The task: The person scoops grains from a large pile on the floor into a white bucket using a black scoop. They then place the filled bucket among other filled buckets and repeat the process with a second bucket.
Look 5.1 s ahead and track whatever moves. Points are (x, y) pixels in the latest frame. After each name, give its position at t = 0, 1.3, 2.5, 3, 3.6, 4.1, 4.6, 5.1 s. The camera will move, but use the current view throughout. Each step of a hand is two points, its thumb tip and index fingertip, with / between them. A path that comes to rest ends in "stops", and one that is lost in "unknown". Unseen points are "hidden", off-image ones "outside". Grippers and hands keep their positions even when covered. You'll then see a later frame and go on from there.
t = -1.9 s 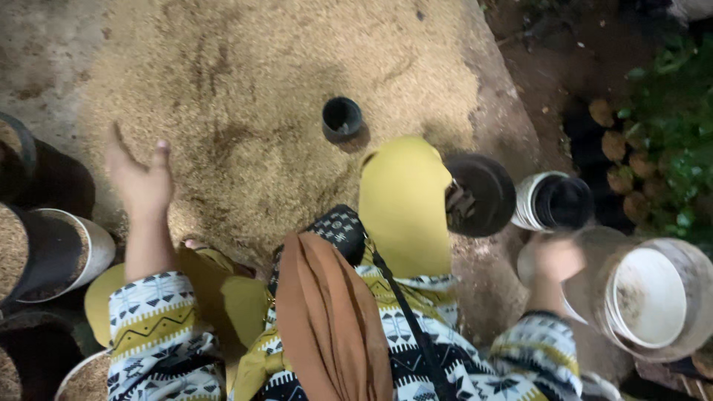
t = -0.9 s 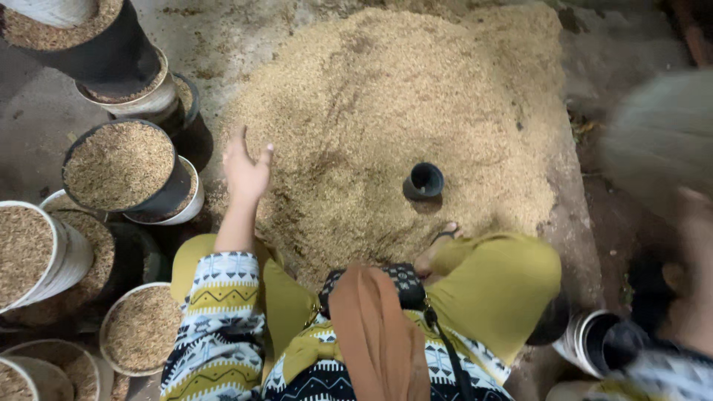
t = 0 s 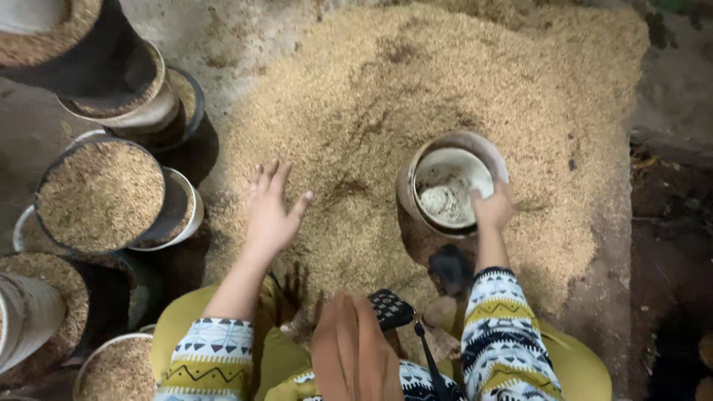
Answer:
large dirty white bucket: (451, 184) (454, 211) (390, 208) (357, 216) (359, 222) stops
small white bucket: (452, 188) (540, 178) (533, 287) stops
small black pot scoop: (449, 267) (449, 267) (449, 267) (465, 245) (429, 199) (477, 120) (402, 149) (450, 173)
left hand: (312, 203)/(292, 172) (349, 208)/(325, 168) (342, 231)/(315, 203) (301, 245)/(290, 210) (301, 241)/(296, 206) (342, 304)/(311, 213) (341, 298)/(312, 220) (339, 287)/(306, 214)
right hand: (470, 194)/(490, 184) (574, 223)/(602, 208) (454, 218)/(458, 194) (465, 249)/(491, 249) (427, 206)/(447, 200) (452, 147)/(499, 122) (393, 164)/(415, 144) (461, 181)/(497, 161)

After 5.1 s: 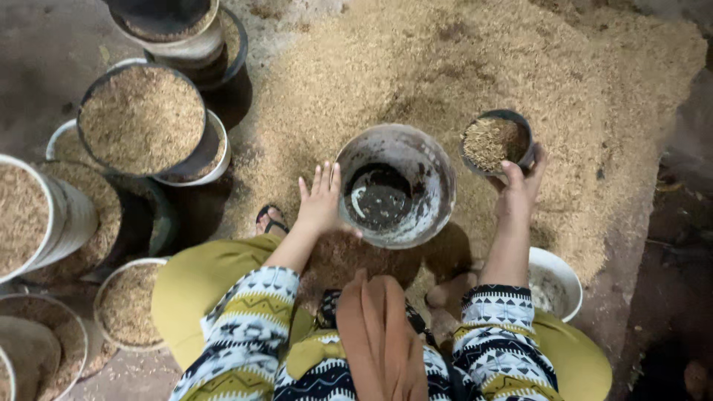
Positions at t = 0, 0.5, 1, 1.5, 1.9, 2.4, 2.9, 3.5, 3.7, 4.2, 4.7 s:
large dirty white bucket: (394, 186) (386, 184) (392, 185) (395, 185) (395, 183) (387, 182) (394, 180) (375, 197) (383, 196) (382, 193) (386, 187)
small black pot scoop: (498, 144) (454, 165) (456, 245) (430, 248) (510, 190) (458, 168) (596, 190) (488, 137) (451, 128) (386, 39) (473, 140)
left hand: (360, 246)/(338, 170) (364, 242)/(339, 196) (365, 242)/(339, 189) (369, 240)/(342, 176) (369, 239)/(338, 170) (367, 240)/(336, 170) (364, 242)/(332, 170) (343, 255)/(311, 181) (349, 255)/(316, 181) (350, 249)/(319, 181) (351, 246)/(323, 173)
right hand: (500, 160)/(538, 146) (431, 202)/(467, 174) (431, 248)/(467, 241) (423, 240)/(441, 250) (509, 203)/(535, 206) (433, 204)/(470, 176) (565, 184)/(628, 195) (469, 150)/(524, 139) (444, 143)/(457, 99) (389, 51)/(367, 36) (464, 167)/(469, 129)

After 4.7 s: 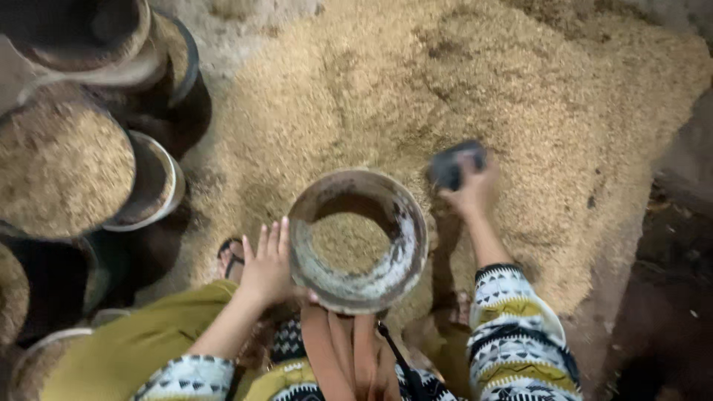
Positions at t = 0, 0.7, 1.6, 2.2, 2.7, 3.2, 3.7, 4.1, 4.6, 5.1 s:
large dirty white bucket: (356, 241) (366, 242) (372, 242) (372, 245) (370, 241) (366, 241) (370, 243) (367, 241) (368, 236) (367, 242)
small black pot scoop: (458, 165) (455, 226) (500, 236) (446, 261) (473, 235) (459, 230) (505, 201) (449, 162) (448, 217) (477, 213)
left hand: (317, 308)/(285, 224) (333, 311)/(297, 225) (339, 306)/(307, 223) (340, 309)/(306, 224) (337, 305)/(304, 222) (338, 307)/(305, 224) (332, 311)/(301, 224) (331, 312)/(298, 224) (332, 306)/(299, 221) (336, 306)/(303, 223)
right hand: (446, 204)/(452, 164) (453, 234)/(449, 235) (455, 247)/(519, 253) (425, 259)/(450, 253) (476, 248)/(489, 242) (427, 260)/(484, 247) (479, 209)/(531, 201) (430, 184)/(463, 156) (453, 199)/(439, 203) (469, 241)/(509, 221)

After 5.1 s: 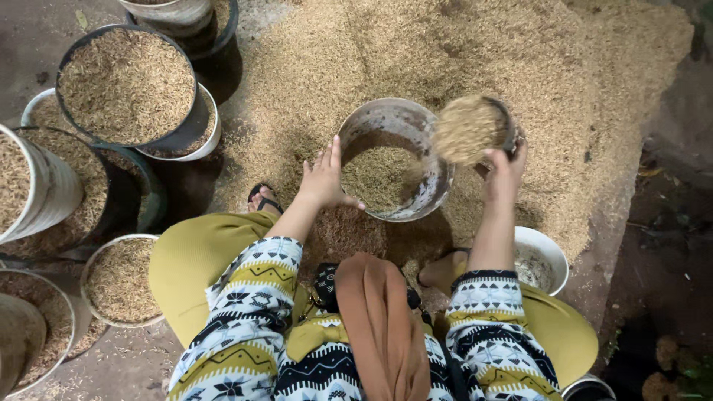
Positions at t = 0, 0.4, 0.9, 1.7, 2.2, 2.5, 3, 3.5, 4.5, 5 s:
small black pot scoop: (490, 129) (479, 137) (510, 159) (465, 165) (507, 145) (487, 139) (499, 112) (447, 15) (443, 127) (495, 105)
left hand: (365, 218)/(336, 144) (364, 218)/(336, 145) (366, 219)/(337, 144) (364, 217)/(334, 140) (362, 217)/(334, 143) (361, 216)/(334, 144) (357, 216)/(335, 144) (355, 225)/(326, 154) (360, 222)/(329, 146) (363, 219)/(335, 145)
right hand: (484, 152)/(519, 137) (445, 169)/(506, 141) (481, 169)/(538, 160) (461, 169)/(455, 177) (482, 172)/(545, 148) (452, 173)/(512, 147) (471, 127)/(524, 103) (436, 56)/(447, 0) (436, 138)/(442, 139) (494, 124)/(505, 109)

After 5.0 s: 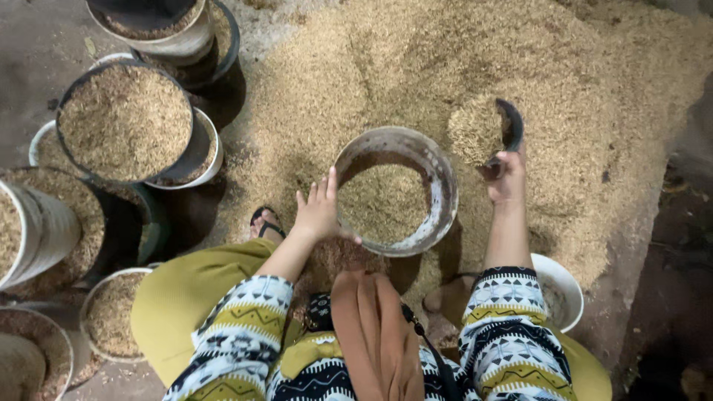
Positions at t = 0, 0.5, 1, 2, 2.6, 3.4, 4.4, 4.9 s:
small black pot scoop: (499, 134) (477, 158) (516, 128) (440, 145) (507, 148) (511, 154) (492, 214) (483, 178)
right hand: (498, 154)/(511, 137) (452, 203)/(510, 158) (482, 146)/(550, 130) (431, 150)/(442, 133) (504, 172)/(528, 148) (472, 183)/(532, 168) (486, 217)/(508, 215) (450, 211)/(502, 186)

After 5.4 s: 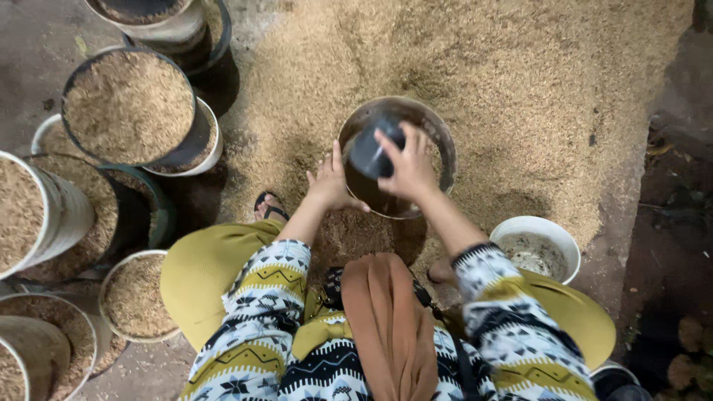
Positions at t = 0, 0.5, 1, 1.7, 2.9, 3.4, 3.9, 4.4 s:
small black pot scoop: (375, 149) (419, 143) (474, 154) (470, 129) (464, 115) (492, 134) (431, 105) (482, 88)
right hand: (388, 190)/(381, 141) (416, 183)/(434, 132) (459, 159)/(494, 156) (471, 130)/(464, 143) (438, 157)/(492, 119) (470, 142)/(512, 133) (434, 109)/(432, 120) (490, 101)/(497, 88)

